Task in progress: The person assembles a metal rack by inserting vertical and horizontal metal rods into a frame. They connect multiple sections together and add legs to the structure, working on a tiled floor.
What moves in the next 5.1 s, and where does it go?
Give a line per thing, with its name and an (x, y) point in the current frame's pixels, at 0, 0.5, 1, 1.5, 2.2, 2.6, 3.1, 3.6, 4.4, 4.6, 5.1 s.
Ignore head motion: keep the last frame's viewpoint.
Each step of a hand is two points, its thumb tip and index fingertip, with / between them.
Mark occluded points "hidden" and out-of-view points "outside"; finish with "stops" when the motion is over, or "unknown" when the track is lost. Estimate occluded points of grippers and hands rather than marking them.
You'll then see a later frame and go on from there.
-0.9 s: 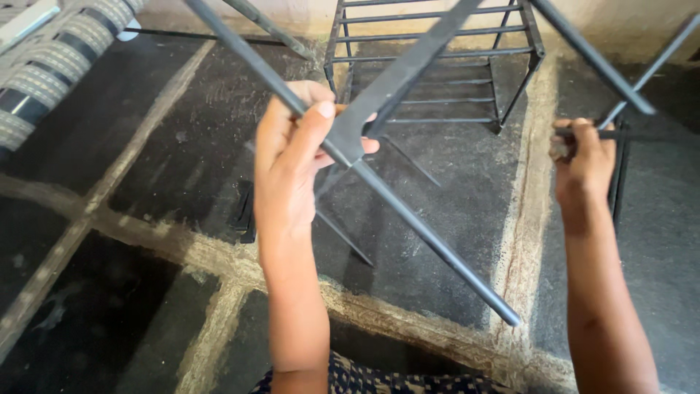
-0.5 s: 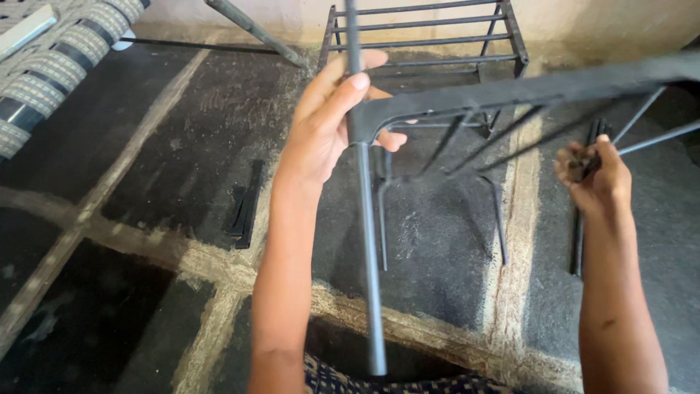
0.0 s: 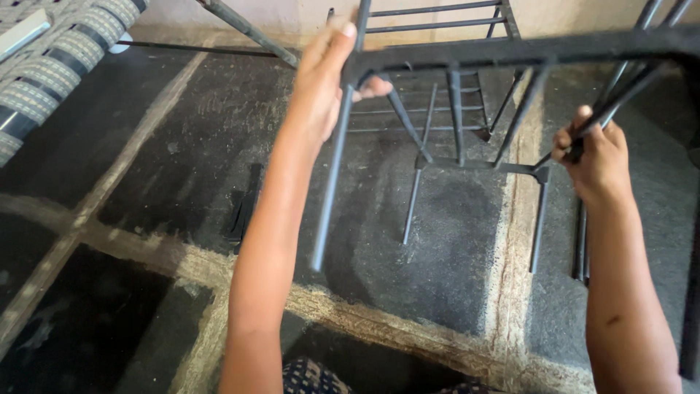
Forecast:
dark metal rack shelf with crossbars and legs: (481, 115) (449, 129) (425, 135) (410, 143) (432, 145) stops
hollow dark metal rod: (623, 66) (552, 46) (459, 67) (386, 84) (428, 156) (352, 175) (276, 174) (288, 175) (309, 170) (312, 172) (314, 174)
hollow dark metal rod: (640, 68) (552, 46) (455, 67) (380, 85) (424, 156) (354, 175) (341, 136) (322, 149) stops
left hand: (351, 32)/(363, 27) (364, 73)/(358, 41) (321, 127)/(303, 80) (279, 139)/(265, 115) (329, 198)/(313, 181) (337, 173)/(340, 157) (261, 162)/(270, 159) (277, 164)/(285, 163) (305, 156)/(311, 175) (306, 158)/(310, 178) (261, 138)/(282, 127)
right hand: (592, 109)/(582, 121) (526, 64)/(533, 72) (446, 101)/(464, 107) (395, 132)/(416, 132) (421, 185)/(424, 187) (366, 197)/(370, 196) (354, 171)/(355, 171) (335, 186)/(341, 184) (332, 187)/(335, 182) (333, 187)/(337, 183) (334, 185)/(341, 183)

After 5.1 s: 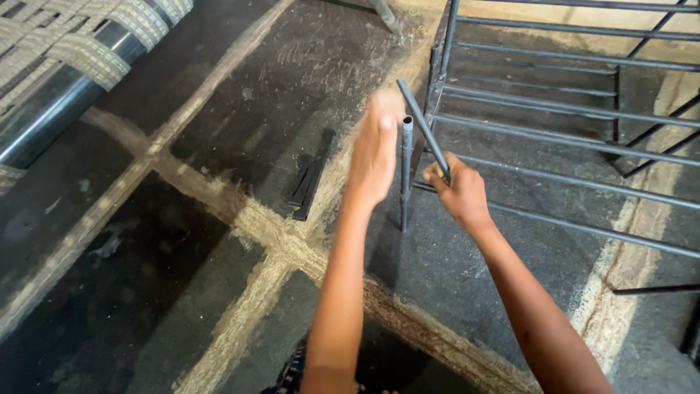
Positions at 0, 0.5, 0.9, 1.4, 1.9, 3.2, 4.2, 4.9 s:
dark metal rack shelf with crossbars and legs: (574, 150) (584, 157) (582, 158) (567, 154) (558, 149) (522, 124) (542, 122) (542, 122)
hollow dark metal rod: (407, 155) (411, 176) (428, 145) stops
hollow dark metal rod: (424, 129) (446, 132) (544, 115) outside outside outside outside outside
left hand: (385, 111)/(400, 98) (502, 68)/(456, 4) (549, 117)/(535, 79) (665, 260)/(683, 234) (652, 233)/(689, 238) (620, 208)/(642, 202) outside outside
right hand: (427, 174)/(436, 173) (433, 167)/(444, 166) (541, 156)/(516, 163) outside outside outside (693, 215)/(691, 202) outside

